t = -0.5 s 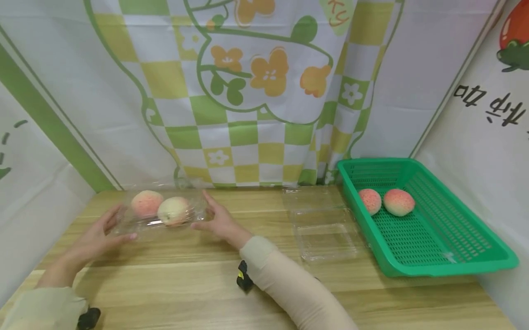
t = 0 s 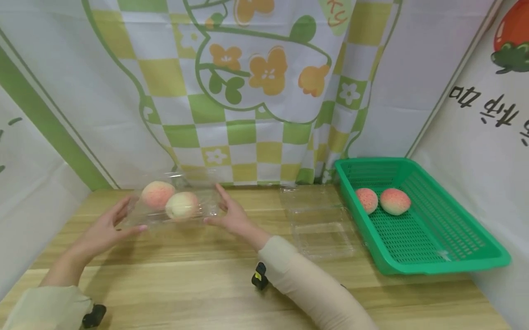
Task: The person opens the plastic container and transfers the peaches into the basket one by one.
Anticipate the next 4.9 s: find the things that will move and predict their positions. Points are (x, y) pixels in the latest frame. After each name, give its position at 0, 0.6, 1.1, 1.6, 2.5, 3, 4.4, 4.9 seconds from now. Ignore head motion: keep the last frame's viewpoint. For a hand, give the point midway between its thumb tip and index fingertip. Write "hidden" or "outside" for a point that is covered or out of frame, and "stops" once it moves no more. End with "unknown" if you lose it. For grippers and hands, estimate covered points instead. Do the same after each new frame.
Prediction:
clear plastic clamshell container: (174, 203) (207, 206) (228, 220) (234, 225) stops
pale yellow peach: (183, 207) (213, 215) (231, 228) (239, 233) (241, 228) stops
pink and yellow peach: (158, 195) (191, 197) (209, 212) (214, 217) stops
left hand: (134, 208) (169, 210) (186, 224) (191, 231) (190, 238) (189, 246) stops
right hand: (205, 200) (239, 206) (257, 220) (264, 227) (220, 217) (199, 233) stops

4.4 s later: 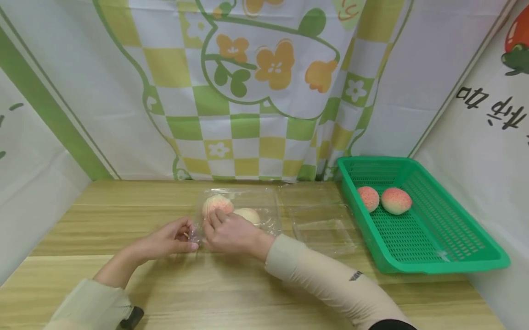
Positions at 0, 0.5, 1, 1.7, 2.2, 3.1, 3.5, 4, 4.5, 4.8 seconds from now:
right hand: (201, 227) (199, 229) (210, 222) (246, 222) (253, 222) (256, 217) (257, 207) (259, 188) (261, 171) (262, 158)

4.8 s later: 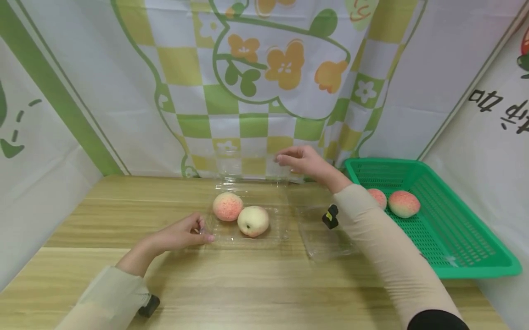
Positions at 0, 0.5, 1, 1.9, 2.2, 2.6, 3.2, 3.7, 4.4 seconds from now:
right hand: (270, 158) (274, 146) (278, 151) (279, 154) (267, 168) (253, 186) (245, 202) (242, 211) (239, 217)

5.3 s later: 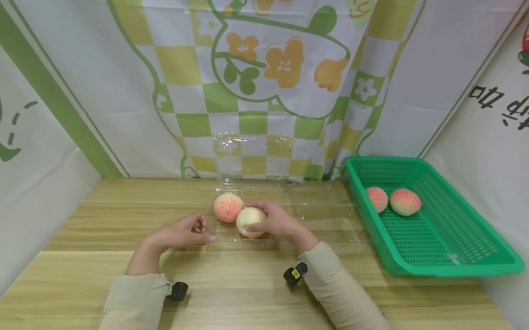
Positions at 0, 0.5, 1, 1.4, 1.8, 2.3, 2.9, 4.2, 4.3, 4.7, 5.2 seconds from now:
pale yellow peach: (252, 223) (256, 213) (264, 203) (281, 194) (298, 186) (333, 173) (376, 173) (393, 216) (393, 218) (393, 227) (393, 229)
right hand: (239, 216) (244, 206) (252, 198) (268, 188) (285, 181) (320, 167) (363, 167) (379, 209) (378, 211) (375, 221) (375, 220)

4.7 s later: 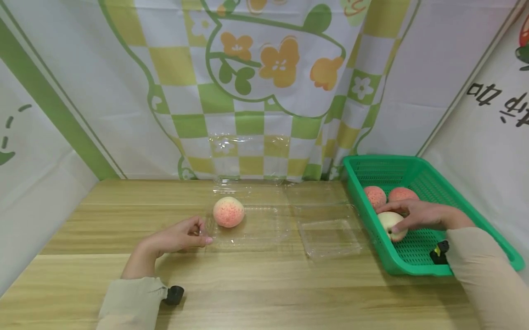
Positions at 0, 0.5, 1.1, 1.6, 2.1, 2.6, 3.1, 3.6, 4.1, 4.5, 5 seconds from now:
pink and yellow peach: (228, 213) (228, 213) (228, 213) (228, 213) (228, 213) (228, 213) (228, 213) (228, 213) (228, 212) (225, 219) (224, 222)
right hand: (374, 220) (374, 219) (370, 189) (351, 169) (316, 157) (277, 163) (252, 179) (234, 193) (226, 201) (221, 211) (217, 217)

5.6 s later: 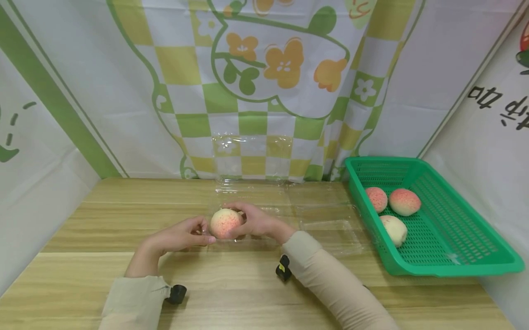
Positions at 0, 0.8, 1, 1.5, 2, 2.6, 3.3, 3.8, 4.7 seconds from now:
pink and yellow peach: (226, 224) (228, 221) (231, 219) (236, 215) (247, 209) (267, 194) (303, 175) (330, 169) (390, 170)
right hand: (219, 219) (221, 216) (223, 214) (229, 211) (239, 205) (259, 191) (295, 172) (322, 165) (381, 166)

